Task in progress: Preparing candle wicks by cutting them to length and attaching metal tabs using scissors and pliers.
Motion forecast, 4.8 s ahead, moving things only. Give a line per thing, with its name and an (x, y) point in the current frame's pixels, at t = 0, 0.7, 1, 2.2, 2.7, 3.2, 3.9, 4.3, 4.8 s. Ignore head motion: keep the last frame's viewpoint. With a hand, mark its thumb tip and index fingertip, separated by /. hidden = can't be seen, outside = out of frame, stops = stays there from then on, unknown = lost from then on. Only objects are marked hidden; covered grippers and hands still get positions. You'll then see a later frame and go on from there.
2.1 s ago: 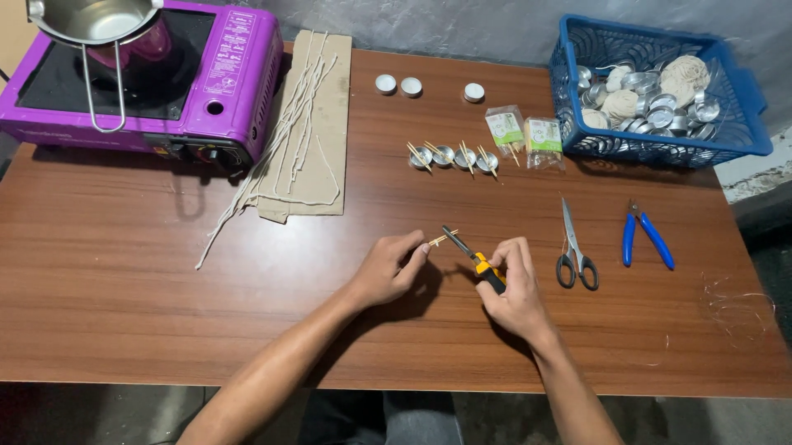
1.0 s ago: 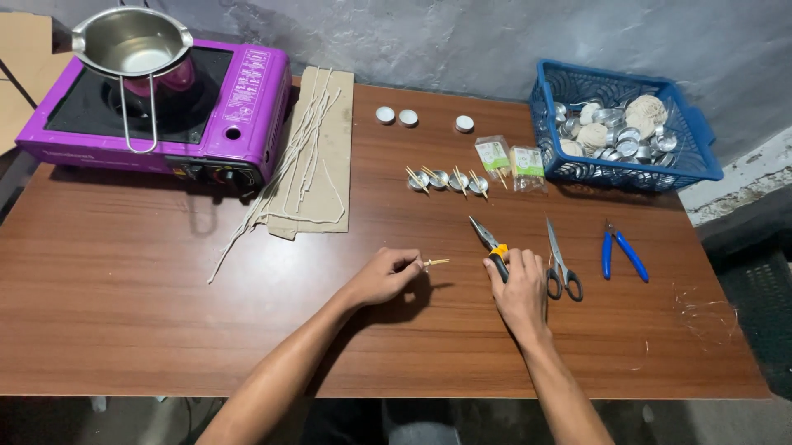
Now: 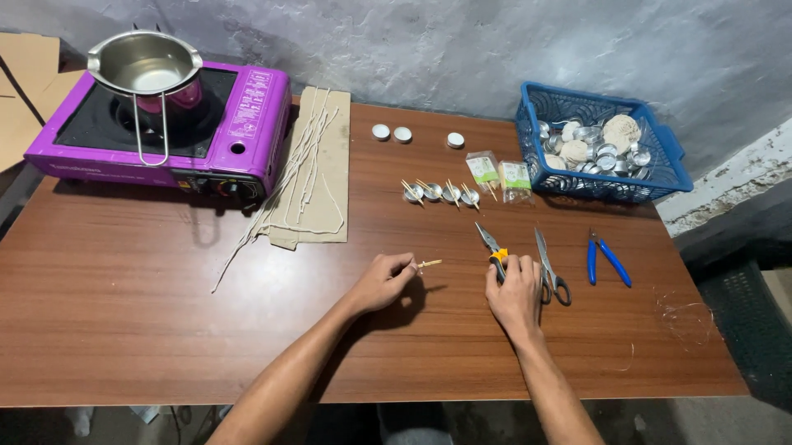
toothpick holder with tabbed wick: (424, 265) (429, 270) (432, 278) (432, 261) (431, 260) (415, 246) (430, 261) (438, 250) (444, 249)
aluminium tealight cup: hidden hidden hidden hidden hidden (470, 233) (442, 252) stops
left hand: (415, 267)/(408, 282) (420, 273)/(411, 285) (422, 277)/(412, 294) (421, 257)/(406, 275) (419, 257)/(405, 274) (400, 245)/(401, 262) (419, 257)/(416, 276) (418, 253)/(419, 271) (418, 254)/(417, 268)
right hand: (493, 269)/(503, 266) (482, 265)/(485, 262) (447, 279)/(447, 274) (595, 158)/(605, 182) (602, 158)/(607, 170) (469, 247)/(465, 239) (443, 264)/(439, 260) (457, 253)/(452, 251) (461, 254)/(458, 253)

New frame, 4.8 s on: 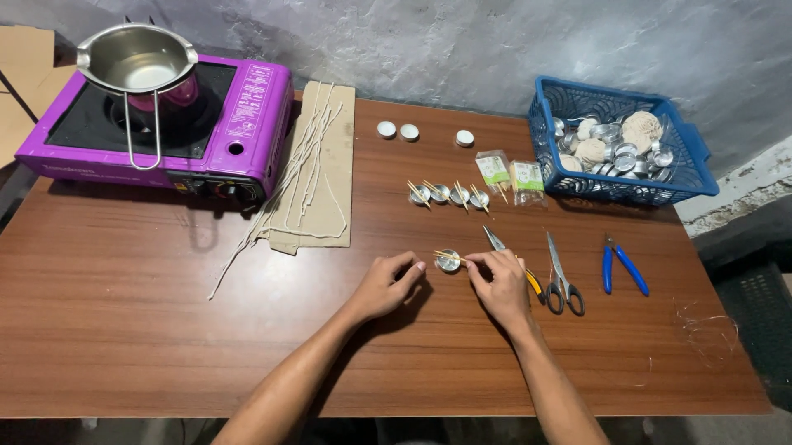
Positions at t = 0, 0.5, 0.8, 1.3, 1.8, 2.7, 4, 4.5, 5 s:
yellow and black needle-nose pliers: (516, 263) (516, 263) (516, 263) (516, 263) (516, 263) (516, 263) (541, 256) stops
toothpick holder with tabbed wick: (450, 257) (449, 257) (450, 257) (438, 242) (398, 197) stops
aluminium tealight cup: (449, 261) (449, 261) (450, 260) (436, 245) (396, 199) stops
black-handled scissors: (559, 274) (559, 274) (559, 274) (559, 274) (559, 274) (559, 274) (555, 252) (563, 276) (563, 276)
length of white wick string: (340, 235) (340, 235) (340, 235) (340, 235) (340, 235) (340, 235) (337, 209) (343, 207) (345, 207)
left hand: (423, 264)/(422, 279) (405, 247)/(410, 260) (357, 220)/(370, 230) (308, 206)/(323, 213) (317, 206)/(331, 212) (319, 205)/(332, 214) (334, 213)/(335, 219) (343, 219)/(337, 223) (348, 223)/(337, 224)
right hand: (468, 263)/(465, 261) (455, 272)/(465, 255) (449, 274)/(461, 255) (436, 256)/(450, 243) (395, 210)/(411, 200) (403, 215)/(422, 205) (531, 261)/(554, 259) (501, 272)/(509, 270) (536, 300)/(565, 311)

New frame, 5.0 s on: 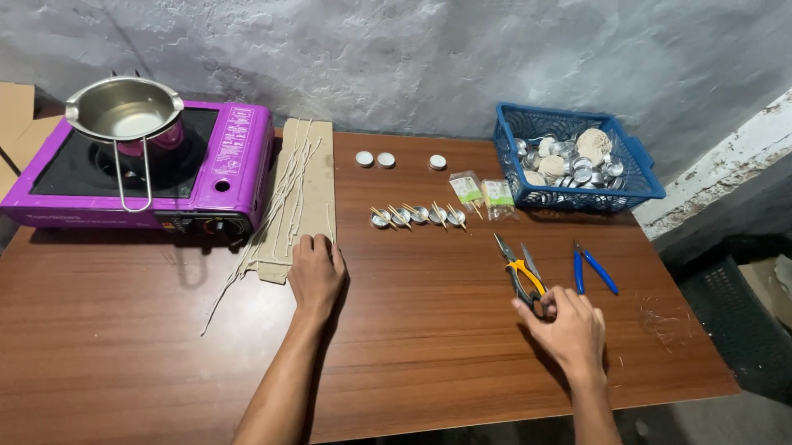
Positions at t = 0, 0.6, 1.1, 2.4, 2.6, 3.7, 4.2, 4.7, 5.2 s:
black-handled scissors: (535, 272) (535, 272) (535, 272) (540, 282) (546, 283) (431, 284) (421, 294) (419, 288) (422, 287)
length of white wick string: (330, 232) (331, 234) (333, 237) (336, 235) (335, 237) (359, 246) (364, 249) (376, 264) (378, 265)
thin piece of copper wire: (620, 363) (519, 306) (563, 240) (589, 228) stops
left hand: (334, 248)/(324, 249) (333, 248)/(324, 251) (332, 250)/(326, 251) (332, 249)/(327, 251) (331, 249)/(326, 251) (358, 250)/(360, 249) (362, 253)/(362, 258) (380, 270)/(382, 267) (381, 271)/(382, 268)
right hand: (516, 305)/(544, 313) (519, 339)/(537, 341) (568, 281)/(567, 280) (543, 311)/(556, 309) (556, 312)/(568, 310) (436, 299)/(426, 314) (419, 312)/(419, 331) (411, 302)/(415, 323) (411, 301)/(415, 323)

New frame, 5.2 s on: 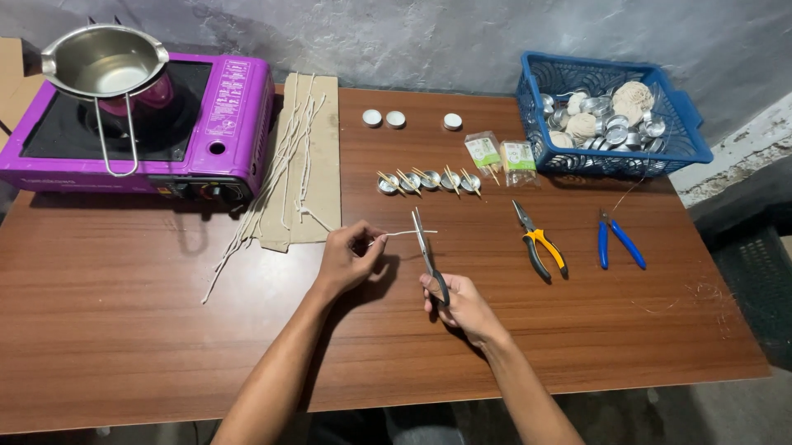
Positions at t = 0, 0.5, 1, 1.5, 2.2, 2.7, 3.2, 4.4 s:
black-handled scissors: (429, 262) (429, 260) (430, 261) (432, 263) (433, 265) (432, 263) (471, 254) (504, 260)
length of white wick string: (385, 235) (386, 235) (386, 236) (387, 239) (387, 239) (382, 233) (336, 207) (315, 199)
left hand: (388, 241)/(389, 238) (388, 240)/(388, 239) (389, 241)/(388, 239) (390, 245)/(388, 245) (392, 244)/(390, 243) (386, 237)/(385, 236) (330, 210)/(328, 203) (332, 207)/(326, 209)
right hand: (419, 273)/(423, 295) (420, 276)/(424, 295) (422, 275)/(425, 295) (423, 277)/(430, 299) (424, 279)/(430, 304) (424, 281)/(429, 301) (466, 284)/(489, 279) (457, 190)/(455, 186)

